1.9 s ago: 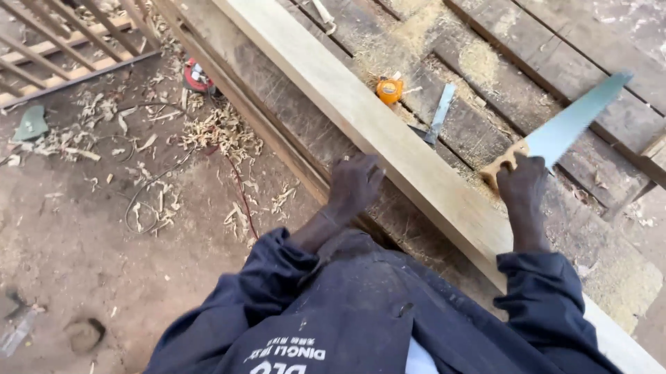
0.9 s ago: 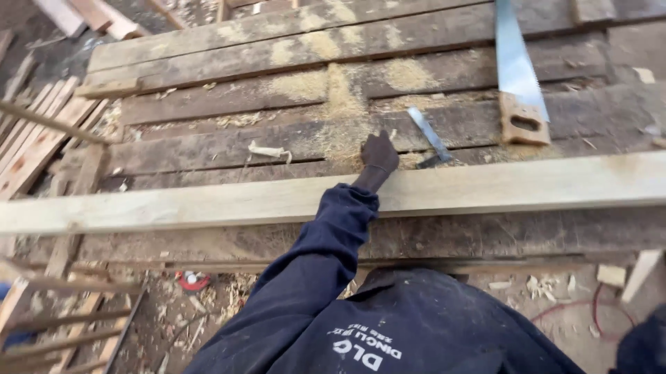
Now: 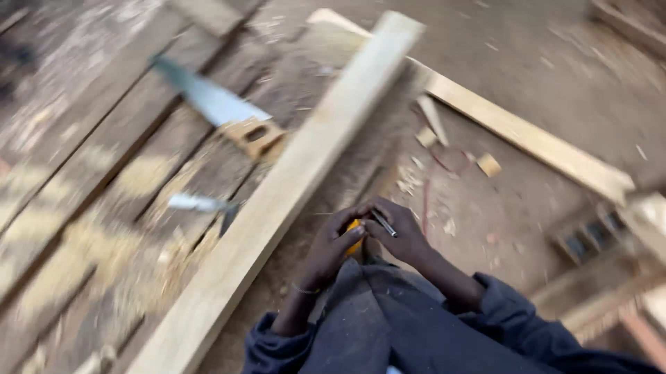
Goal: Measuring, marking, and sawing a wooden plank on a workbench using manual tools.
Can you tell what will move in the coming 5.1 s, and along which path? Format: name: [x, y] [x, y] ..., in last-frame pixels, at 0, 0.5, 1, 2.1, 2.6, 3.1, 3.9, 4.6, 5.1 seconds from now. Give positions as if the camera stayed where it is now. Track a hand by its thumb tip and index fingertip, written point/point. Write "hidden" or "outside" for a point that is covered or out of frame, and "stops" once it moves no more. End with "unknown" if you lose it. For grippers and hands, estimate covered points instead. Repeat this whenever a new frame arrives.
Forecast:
orange tape measure: [354, 237] [433, 276] [526, 269] outside [661, 134] outside outside outside outside
silver pen: [383, 222] [472, 301] [569, 305] hidden hidden outside outside hidden hidden
left hand: [364, 227]/[366, 207] [436, 263]/[447, 255] [528, 254]/[525, 253] outside outside outside outside outside outside
right hand: [359, 216]/[358, 206] [460, 281]/[463, 273] [554, 287]/[566, 282] outside outside outside outside outside outside

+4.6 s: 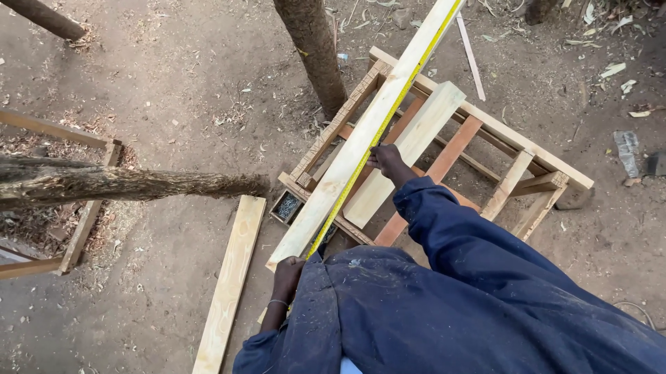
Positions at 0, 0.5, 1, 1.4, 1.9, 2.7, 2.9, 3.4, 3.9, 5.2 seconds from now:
orange tape measure: [300, 272] [298, 276] [286, 281] [272, 291] [271, 299] [279, 305] [299, 314] [334, 357] outside outside
silver pen: hidden hidden hidden hidden [377, 301] [388, 246] [369, 216] [336, 286] [302, 360] outside
left hand: [308, 263]/[308, 267] [308, 257]/[305, 257] [287, 265]/[288, 267] [269, 278]/[271, 283] [266, 282]/[270, 284] [280, 286]/[281, 290] [296, 291]/[299, 295] [324, 341]/[319, 341] outside outside
right hand: [370, 148]/[373, 152] [363, 163]/[364, 165] [381, 235]/[383, 236] [412, 299]/[414, 302] [369, 303]/[376, 292] [375, 247]/[371, 251] [369, 204]/[362, 215] [343, 190]/[342, 195] outside outside

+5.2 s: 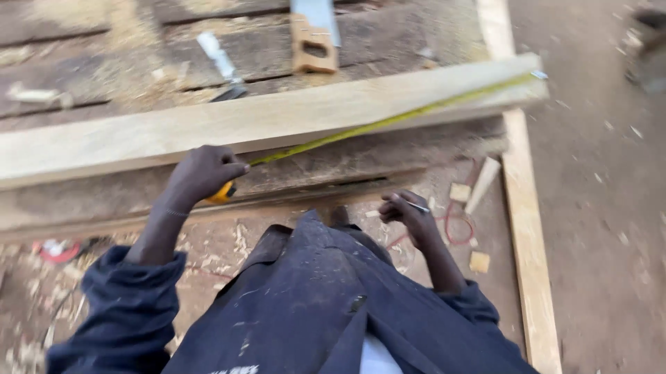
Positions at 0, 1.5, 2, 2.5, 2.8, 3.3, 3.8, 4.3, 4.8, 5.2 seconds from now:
orange tape measure: [221, 191] [10, 183] outside outside outside outside outside outside outside outside
silver pen: [414, 205] [251, 211] [192, 194] [47, 202] outside outside outside outside stops
left hand: [246, 170]/[237, 176] [71, 155]/[62, 164] outside outside outside outside outside outside outside outside
right hand: [392, 196]/[383, 195] [230, 207]/[231, 201] [177, 196]/[180, 186] [32, 203]/[42, 196] outside outside outside outside stops

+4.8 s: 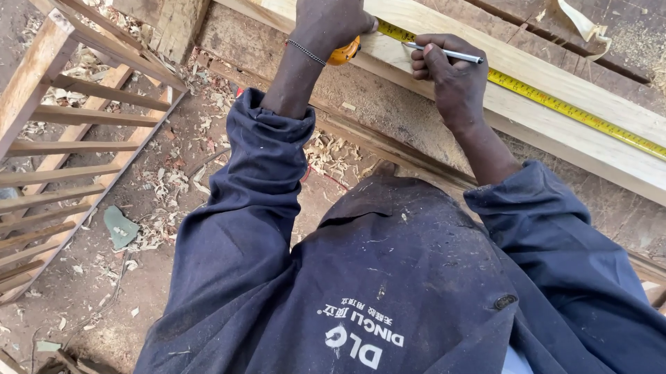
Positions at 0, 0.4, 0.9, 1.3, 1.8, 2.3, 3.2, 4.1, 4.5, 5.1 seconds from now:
orange tape measure: [344, 50] [344, 50] [344, 52] [341, 48] [386, 107] [536, 196] outside stops
silver pen: [442, 52] [442, 51] [442, 50] [442, 50] [589, 224] outside [648, 143] outside outside outside
long pale squared timber beam: [499, 81] [499, 81] [499, 81] [499, 81] [499, 81] [499, 81] [495, 100] [549, 159] [625, 218] outside
left hand: [371, 23]/[351, 18] [372, 23]/[353, 16] [371, 22]/[352, 14] [373, 22]/[349, 15] [432, 103]/[418, 97] [596, 203]/[576, 198] [495, 36]/outside [529, 173]/[579, 120] outside outside
right hand: [427, 43]/[415, 42] [427, 42]/[414, 41] [428, 42]/[415, 40] [431, 43]/[417, 50] [596, 205]/[571, 196] outside [591, 152]/[651, 114] outside outside outside

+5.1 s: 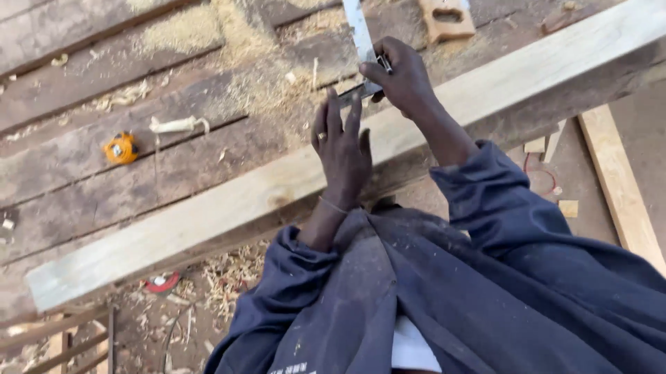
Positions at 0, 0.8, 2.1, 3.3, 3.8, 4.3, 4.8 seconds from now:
silver pen: [385, 64] [421, 170] [416, 160] [436, 144] [387, 78] [416, 173] [528, 128]
metal try square with black stock: [364, 54] [372, 131] [377, 127] [380, 127] [378, 124] [381, 128] [556, 71]
left hand: [368, 129]/[360, 101] [379, 183]/[387, 160] [382, 177]/[389, 151] [384, 175]/[383, 144] [385, 179]/[380, 146] [381, 178]/[384, 148] [378, 175]/[358, 117]
right hand: [363, 67]/[369, 60] [395, 160]/[395, 159] [398, 156]/[396, 155] [411, 144]/[415, 149] [380, 83]/[382, 90] [399, 163]/[396, 177] [525, 102]/[522, 108]

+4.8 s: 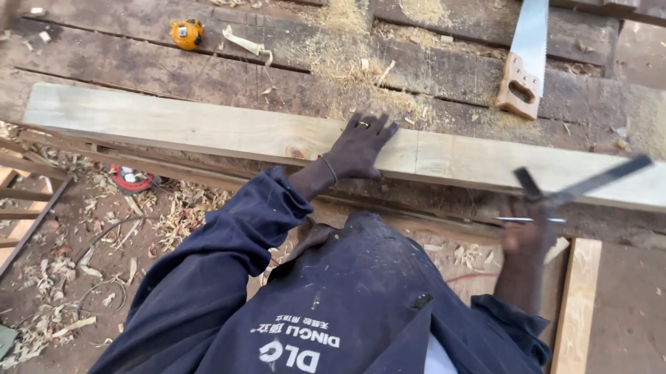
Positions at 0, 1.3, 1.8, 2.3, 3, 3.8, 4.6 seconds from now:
silver pen: [531, 219] [574, 236] [600, 244] [607, 232] [434, 193] [433, 185] [460, 190]
long pale squared timber beam: [432, 156] [422, 168] [428, 166] [432, 161] [448, 163] stops
metal try square with black stock: [578, 188] [621, 217] [642, 227] [634, 213] [427, 154] stops
left hand: [385, 185]/[398, 126] [386, 189]/[394, 168] [383, 179]/[396, 127] [397, 179]/[408, 130] [408, 174]/[413, 123] [398, 187]/[429, 167] [412, 191]/[421, 169]
right hand: [541, 196]/[534, 201] [602, 220]/[592, 219] [623, 228]/[616, 223] [625, 214]/[626, 210] [428, 184]/[423, 195] [421, 177]/[413, 182] [443, 176]/[437, 189]

